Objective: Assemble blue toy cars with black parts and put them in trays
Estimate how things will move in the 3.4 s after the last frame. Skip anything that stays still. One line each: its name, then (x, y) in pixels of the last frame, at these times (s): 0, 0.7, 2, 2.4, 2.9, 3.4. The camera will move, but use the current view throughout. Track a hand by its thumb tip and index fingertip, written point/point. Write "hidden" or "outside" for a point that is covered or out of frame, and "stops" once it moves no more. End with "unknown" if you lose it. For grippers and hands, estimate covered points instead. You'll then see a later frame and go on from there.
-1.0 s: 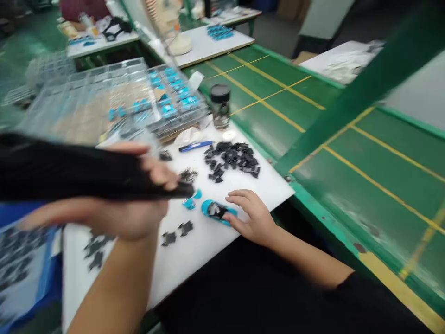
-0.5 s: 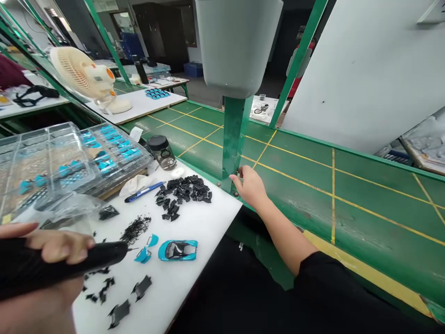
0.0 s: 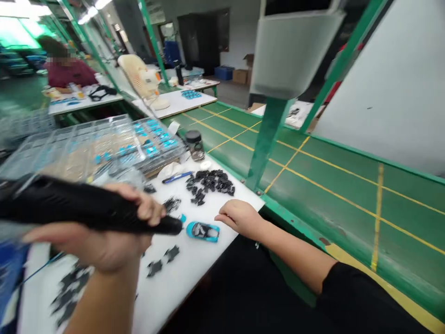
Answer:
black electric screwdriver: hidden (75, 208) hidden (132, 188) (115, 188) (23, 200)
right hand: (217, 213)/(224, 213) (183, 233)/(194, 232) (232, 190)/(235, 192) (262, 162)/(263, 166) (205, 194)/(205, 194) (170, 207)/(169, 211)

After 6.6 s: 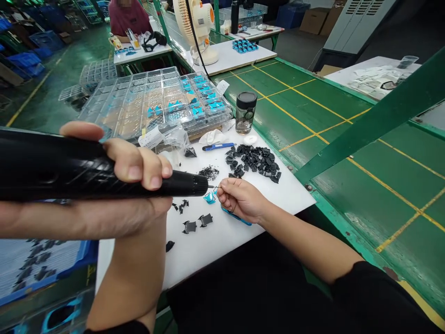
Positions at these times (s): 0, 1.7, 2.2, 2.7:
right hand: (219, 182)/(219, 193) (234, 187)/(238, 188) (348, 159)/(348, 165) (245, 206)/(250, 211)

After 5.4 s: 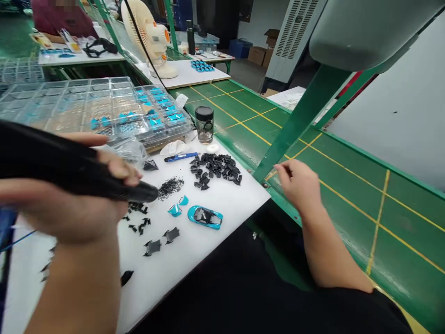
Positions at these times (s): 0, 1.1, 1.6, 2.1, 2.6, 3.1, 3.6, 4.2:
black electric screwdriver: (70, 167) (113, 157) (70, 151) (143, 153) (107, 152) (12, 141) outside hidden
white wiping cloth: (177, 148) (177, 148) (177, 148) (177, 148) (177, 148) (177, 148) (175, 143) (154, 225)
left hand: outside/(106, 142) (131, 162)/(142, 147) (95, 155)/(121, 141) (166, 161)/(160, 154) (125, 153)/(141, 147) (46, 145)/(102, 136) (1, 159)/(83, 135) unknown
right hand: (278, 166)/(280, 171) (196, 192)/(197, 189) (176, 187)/(176, 192) (181, 184)/(184, 187) (172, 196)/(174, 195) (178, 186)/(179, 189) (173, 132)/(178, 132) (166, 202)/(175, 197)

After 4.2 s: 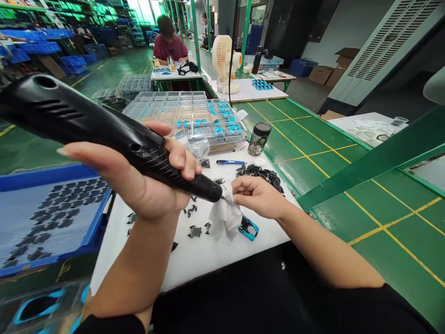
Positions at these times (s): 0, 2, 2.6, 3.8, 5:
black electric screwdriver: (111, 137) hidden (219, 159) (202, 154) (210, 123)
white wiping cloth: (225, 215) (232, 145) (236, 152) stops
right hand: (228, 200)/(230, 197) (236, 141)/(233, 142) (243, 152)/(242, 153) (220, 202)/(227, 201) (254, 216)/(253, 216)

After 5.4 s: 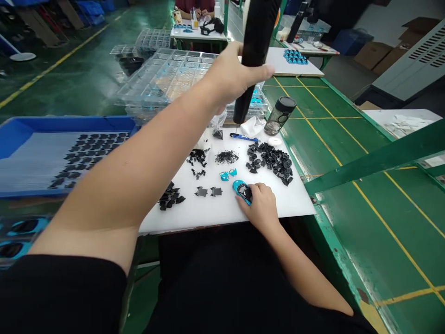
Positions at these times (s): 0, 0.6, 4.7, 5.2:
black electric screwdriver: (248, 65) (262, 48) stops
blue toy car body: (243, 192) (238, 200) hidden hidden
right hand: (239, 196)/(246, 188) (248, 187)/(226, 193) unknown

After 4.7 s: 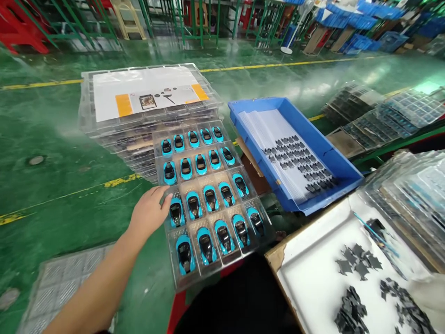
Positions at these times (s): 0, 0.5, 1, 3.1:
left hand: (170, 194)/(170, 188) (157, 200)/(161, 193) (151, 212)/(154, 202) outside/(327, 331)

